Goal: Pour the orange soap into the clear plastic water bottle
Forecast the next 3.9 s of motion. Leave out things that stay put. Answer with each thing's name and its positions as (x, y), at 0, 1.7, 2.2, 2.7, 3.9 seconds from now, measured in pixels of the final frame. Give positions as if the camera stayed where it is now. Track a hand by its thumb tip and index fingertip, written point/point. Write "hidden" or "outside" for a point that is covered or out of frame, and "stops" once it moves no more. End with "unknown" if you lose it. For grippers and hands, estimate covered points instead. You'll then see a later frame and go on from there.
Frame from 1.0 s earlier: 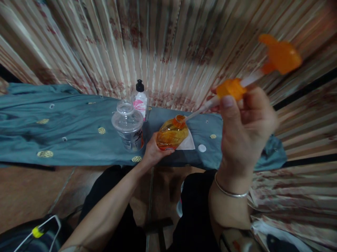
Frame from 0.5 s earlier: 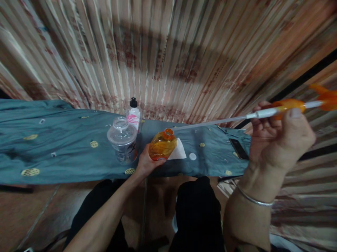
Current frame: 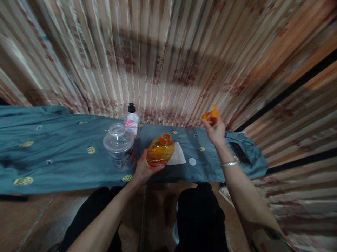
orange soap bottle: (161, 150) (159, 148) (159, 150) (157, 151) (150, 143)
orange pump dispenser with tube: (210, 115) (191, 142) stops
right hand: (201, 119)/(205, 116) (165, 148)/(159, 141) (151, 166)/(155, 151) (150, 169)/(154, 152) (142, 154)/(151, 145)

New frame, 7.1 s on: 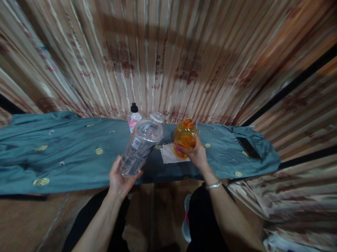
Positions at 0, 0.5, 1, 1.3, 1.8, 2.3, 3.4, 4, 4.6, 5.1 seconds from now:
large clear plastic water bottle: (141, 146) (149, 146) (149, 146) (147, 146) (143, 147) (139, 145) (141, 143) (140, 143) (139, 144) (137, 144)
left hand: (123, 155)/(130, 152) (132, 153)/(137, 150) (131, 152)/(135, 150) (130, 151)/(133, 151) (124, 150)/(128, 148) (119, 147)/(122, 145) (121, 147)/(119, 147) (125, 150)/(123, 139) (124, 150)/(119, 147) (120, 150)/(115, 146)

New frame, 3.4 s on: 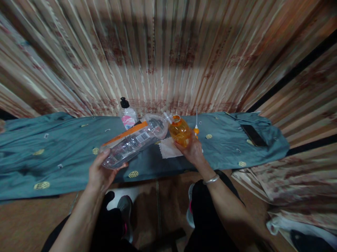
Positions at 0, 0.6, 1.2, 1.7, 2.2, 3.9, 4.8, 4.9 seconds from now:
large clear plastic water bottle: (134, 141) (133, 141) (131, 142) (129, 142) hidden (123, 143) stops
left hand: (112, 148)/(112, 148) (114, 151)/(115, 139) (113, 151)/(110, 147) (109, 152)/(106, 147) unknown

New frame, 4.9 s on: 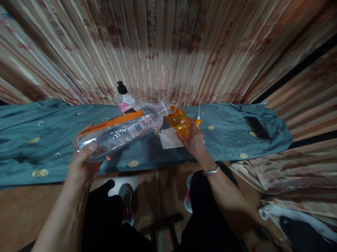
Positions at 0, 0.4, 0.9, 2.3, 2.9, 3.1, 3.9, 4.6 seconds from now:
left hand: (101, 142)/(94, 136) (102, 142)/(93, 138) (102, 143)/(95, 135) (101, 144)/(91, 128) (100, 142)/(93, 132) unknown

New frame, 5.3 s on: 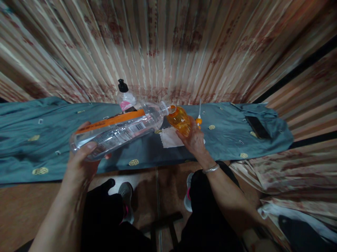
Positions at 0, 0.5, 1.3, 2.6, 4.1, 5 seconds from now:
left hand: (101, 141)/(89, 126) (101, 141)/(90, 126) (101, 141)/(89, 124) (102, 141)/(89, 125) (101, 142)/(91, 126) (102, 140)/(97, 123)

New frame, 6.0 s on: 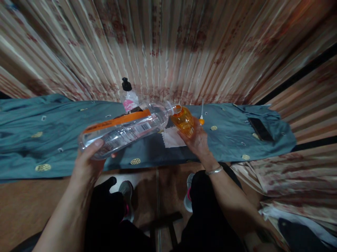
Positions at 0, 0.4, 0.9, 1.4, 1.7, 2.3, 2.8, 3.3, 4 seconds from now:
orange soap bottle: (184, 121) (187, 124) (186, 122) (187, 123) (188, 123) stops
large clear plastic water bottle: (125, 130) (128, 133) (126, 132) (131, 132) stops

